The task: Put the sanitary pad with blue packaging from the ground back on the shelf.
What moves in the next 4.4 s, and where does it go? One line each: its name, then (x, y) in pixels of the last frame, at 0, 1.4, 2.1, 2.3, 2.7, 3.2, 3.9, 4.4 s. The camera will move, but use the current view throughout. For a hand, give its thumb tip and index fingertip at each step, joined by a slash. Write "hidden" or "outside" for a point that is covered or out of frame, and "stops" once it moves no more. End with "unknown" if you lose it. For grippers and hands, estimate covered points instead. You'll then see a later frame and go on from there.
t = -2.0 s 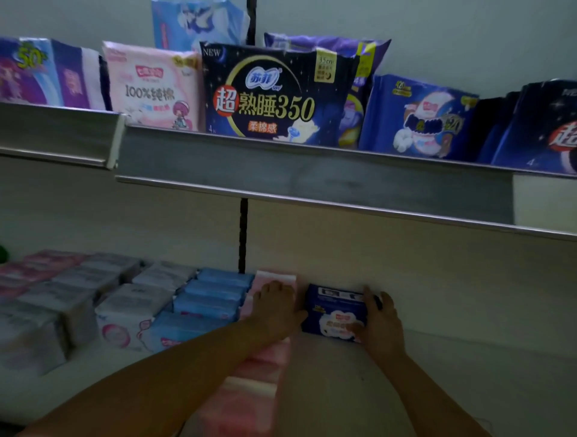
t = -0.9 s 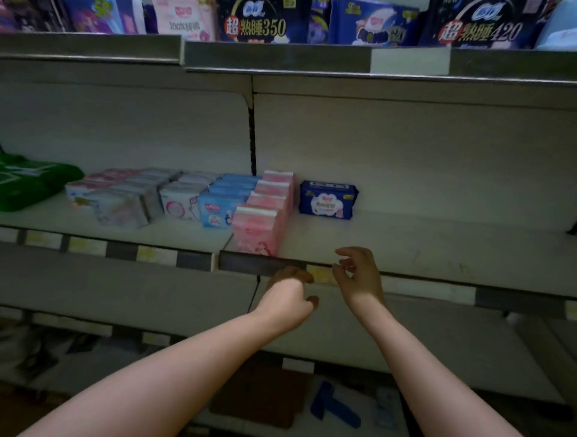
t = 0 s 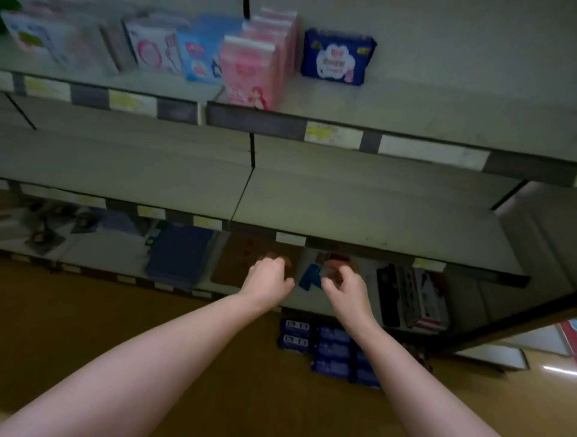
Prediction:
dark blue pad pack with white cloud label: (295, 343) (294, 343) (295, 347) (294, 342) (292, 324) (290, 344) (319, 278) (325, 174)
left hand: (295, 275)/(289, 261) (280, 335)/(279, 329) (283, 350)/(278, 327) (288, 350)/(286, 331) (284, 333)/(285, 323) (281, 348)/(282, 337) (303, 291)/(301, 277) (297, 203)/(291, 159)
right hand: (322, 275)/(321, 266) (291, 349)/(298, 330) (296, 349)/(297, 334) (298, 342)/(297, 330) (297, 330)/(302, 311) (294, 343)/(307, 326) (327, 283)/(355, 248) (342, 201)/(364, 149)

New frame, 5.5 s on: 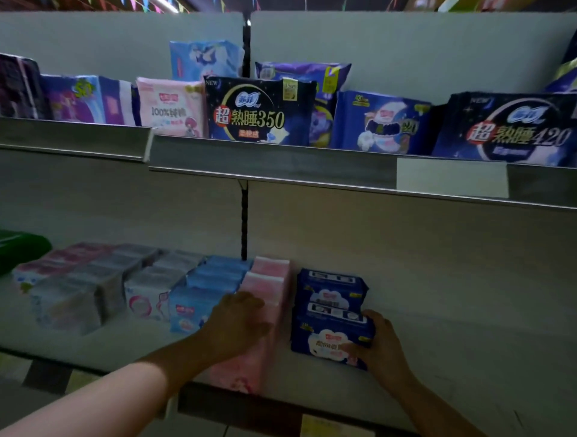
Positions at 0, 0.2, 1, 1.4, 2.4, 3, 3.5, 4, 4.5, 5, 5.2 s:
dark blue pad pack with white cloud label: (332, 335) (327, 324) (331, 314) (328, 300) stops
left hand: (276, 321)/(267, 297) (273, 303)/(262, 297) (277, 284)/(271, 293) (290, 285)/(283, 301) outside outside outside outside outside outside outside
right hand: (341, 345)/(358, 313) (337, 330)/(356, 300) (343, 311)/(360, 285) (375, 315)/(386, 292) outside outside outside outside outside outside outside

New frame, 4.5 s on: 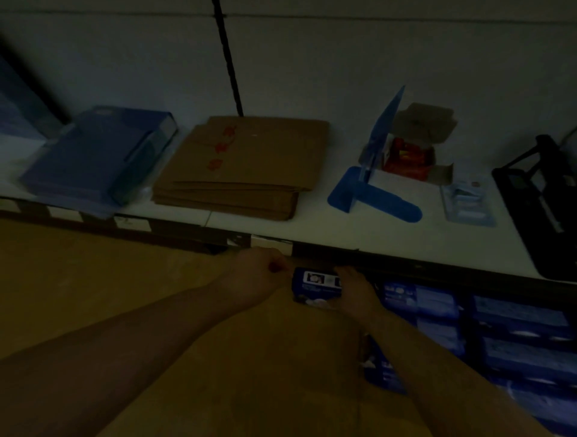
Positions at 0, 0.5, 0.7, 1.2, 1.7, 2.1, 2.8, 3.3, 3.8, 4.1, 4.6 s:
dark blue pad pack with white cloud label: (325, 287) (318, 300) (323, 296) (343, 232) hidden hidden hidden hidden hidden hidden hidden
left hand: (291, 264)/(291, 259) (291, 271)/(290, 261) (297, 283)/(285, 250) (319, 245)/(307, 197) unknown
right hand: (323, 296)/(333, 264) (322, 306)/(326, 287) (329, 298)/(327, 266) (371, 211)/(365, 171) unknown

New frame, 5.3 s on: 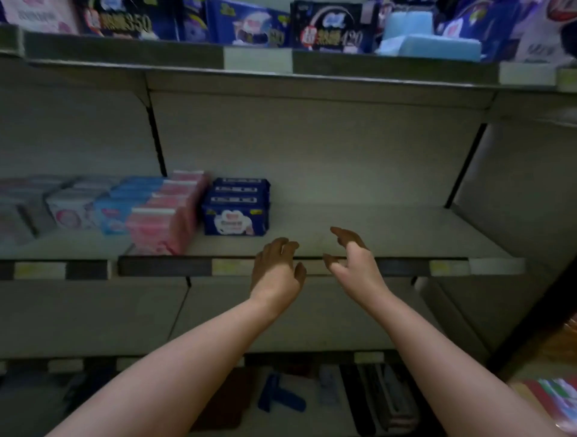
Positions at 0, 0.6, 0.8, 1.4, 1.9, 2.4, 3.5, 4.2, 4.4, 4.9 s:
blue pad pack with woman illustration: outside outside outside outside outside outside outside (345, 417) (349, 389) (326, 309)
left hand: (305, 265)/(298, 242) (321, 374)/(314, 351) (302, 400)/(296, 377) outside outside outside outside outside/(319, 419) (326, 430)/(317, 396) (307, 351)/(288, 306)
right hand: (328, 257)/(334, 228) (356, 363)/(356, 331) (346, 401)/(347, 363) outside/(328, 418) outside outside outside (367, 417)/(362, 380) (375, 393)/(371, 354) (344, 337)/(352, 277)

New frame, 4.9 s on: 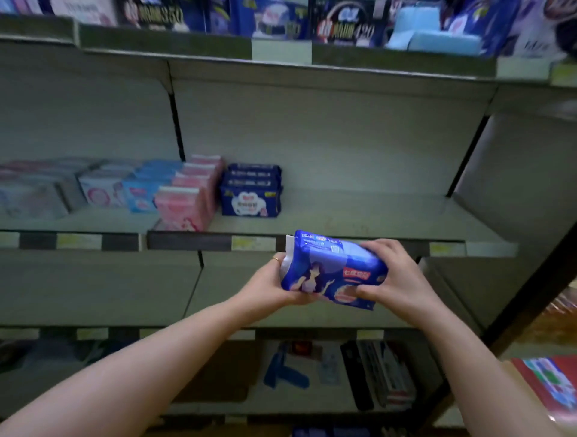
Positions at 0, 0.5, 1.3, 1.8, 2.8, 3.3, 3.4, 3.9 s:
blue pad pack with woman illustration: (334, 270) (326, 216) (309, 186) (309, 183) stops
left hand: (317, 303)/(300, 269) (286, 207)/(278, 190) (276, 175)/(266, 167) (275, 175)/(266, 168) (303, 213)/(295, 195) (291, 301)/(284, 283) (289, 329)/(283, 310) (316, 393)/(308, 367)
right hand: (349, 293)/(356, 244) (333, 229)/(344, 202) (319, 189)/(323, 170) (316, 185)/(323, 164) (324, 204)/(335, 179) (315, 284)/(325, 254) (318, 311)/(325, 278) (361, 377)/(363, 349)

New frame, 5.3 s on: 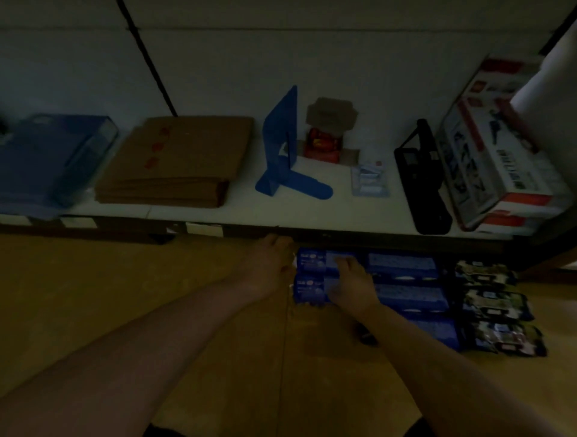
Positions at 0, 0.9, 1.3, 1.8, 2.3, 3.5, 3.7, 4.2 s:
blue pad pack with woman illustration: (325, 290) (330, 292) (322, 246) (300, 194) hidden hidden hidden hidden
left hand: (296, 259)/(294, 233) (290, 296)/(277, 255) (300, 247)/(290, 235) (269, 209)/(277, 216) unknown
right hand: (327, 287)/(335, 255) (336, 289)/(335, 269) (345, 231)/(337, 217) (339, 186)/(358, 162) unknown

